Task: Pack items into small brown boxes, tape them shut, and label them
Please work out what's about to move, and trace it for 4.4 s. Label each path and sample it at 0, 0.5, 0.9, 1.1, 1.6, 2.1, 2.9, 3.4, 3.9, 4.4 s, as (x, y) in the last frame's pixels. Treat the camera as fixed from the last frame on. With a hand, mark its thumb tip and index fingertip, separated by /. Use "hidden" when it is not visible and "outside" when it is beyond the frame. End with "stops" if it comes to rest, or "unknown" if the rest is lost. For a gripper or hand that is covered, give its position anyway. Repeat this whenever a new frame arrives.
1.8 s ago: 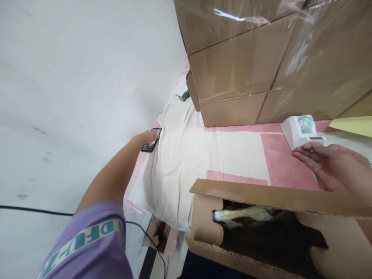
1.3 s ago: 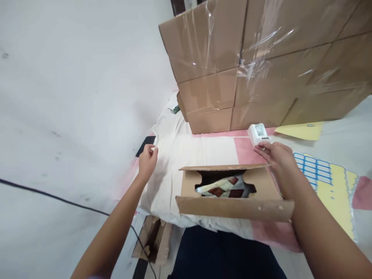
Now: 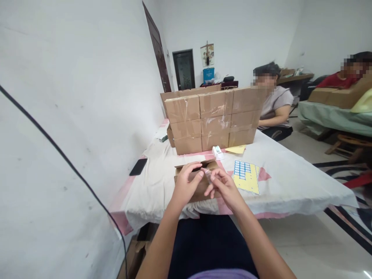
small brown cardboard box: (196, 181) (198, 183) (197, 180) (198, 181) (200, 179) (198, 180) (199, 171) (193, 163) stops
piece of clear tape: (206, 174) (185, 166) (197, 164) (198, 164) (199, 168) (198, 166) (197, 161) hidden hidden hidden
left hand: (201, 172)/(202, 166) (185, 166)/(187, 170) (198, 165)/(197, 169) (200, 167)/(200, 170) (199, 170)/(198, 171) (198, 170)/(197, 159) (192, 159)/(190, 152) (250, 192)/(253, 192) (244, 185)/(238, 170) (240, 180)/(241, 171)
right hand: (210, 176)/(213, 179) (207, 168)/(202, 159) (204, 173)/(199, 167) (204, 172)/(200, 165) (204, 173)/(201, 164) (204, 174)/(202, 164) (247, 184)/(257, 178) (251, 182)/(255, 183) (243, 176)/(246, 171) (240, 176)/(243, 172)

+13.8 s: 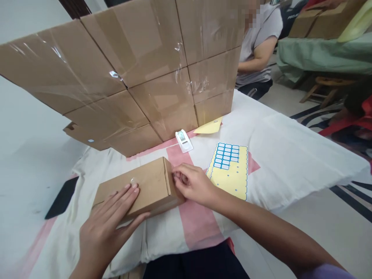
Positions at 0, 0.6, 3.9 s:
small brown cardboard box: (139, 191) (139, 191) (254, 94)
left hand: (142, 207)/(139, 189) (142, 208)/(139, 189) (145, 241)/(144, 220)
right hand: (177, 178)/(172, 177) (177, 184)/(173, 188) (156, 157)/(150, 136)

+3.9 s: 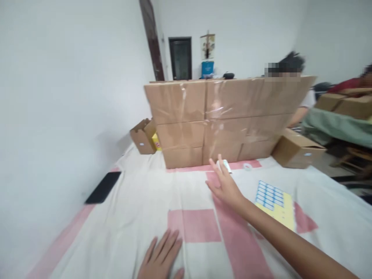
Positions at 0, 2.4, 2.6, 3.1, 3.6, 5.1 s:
small brown cardboard box: (144, 137) hidden (215, 223) (218, 230) (218, 221) (223, 239)
yellow printed carton: (156, 141) outside (257, 199) (217, 218) (205, 216) (223, 226)
right hand: (209, 180)/(210, 160) outside/(323, 256) (298, 228)/(282, 185) (235, 222)/(217, 198) (222, 207)/(213, 207) (286, 238)/(266, 209)

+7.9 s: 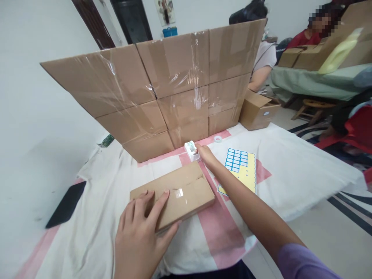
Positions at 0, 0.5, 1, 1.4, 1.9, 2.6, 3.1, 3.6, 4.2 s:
small brown cardboard box: (173, 197) (173, 197) (172, 197) (172, 197) (172, 197) (172, 194) (169, 192) (168, 192) (162, 192)
small white tape dispenser: (192, 151) (185, 159) (188, 155) (190, 152) (190, 152) (189, 152) (183, 154) (183, 154) (190, 154)
left hand: (171, 216)/(165, 193) (171, 216)/(164, 194) (171, 215)/(164, 194) (171, 214)/(164, 193) (171, 215)/(163, 193) (171, 212)/(164, 190) (172, 209)/(164, 190) (172, 208)/(164, 190) (161, 214)/(146, 193)
right hand: (193, 143)/(194, 152) (191, 149)/(196, 157) (193, 147)/(194, 156) (193, 153)/(194, 158) (194, 155)/(195, 160) (198, 155)/(198, 158) (194, 160)/(200, 162) (191, 159)/(199, 165) (197, 160)/(198, 162)

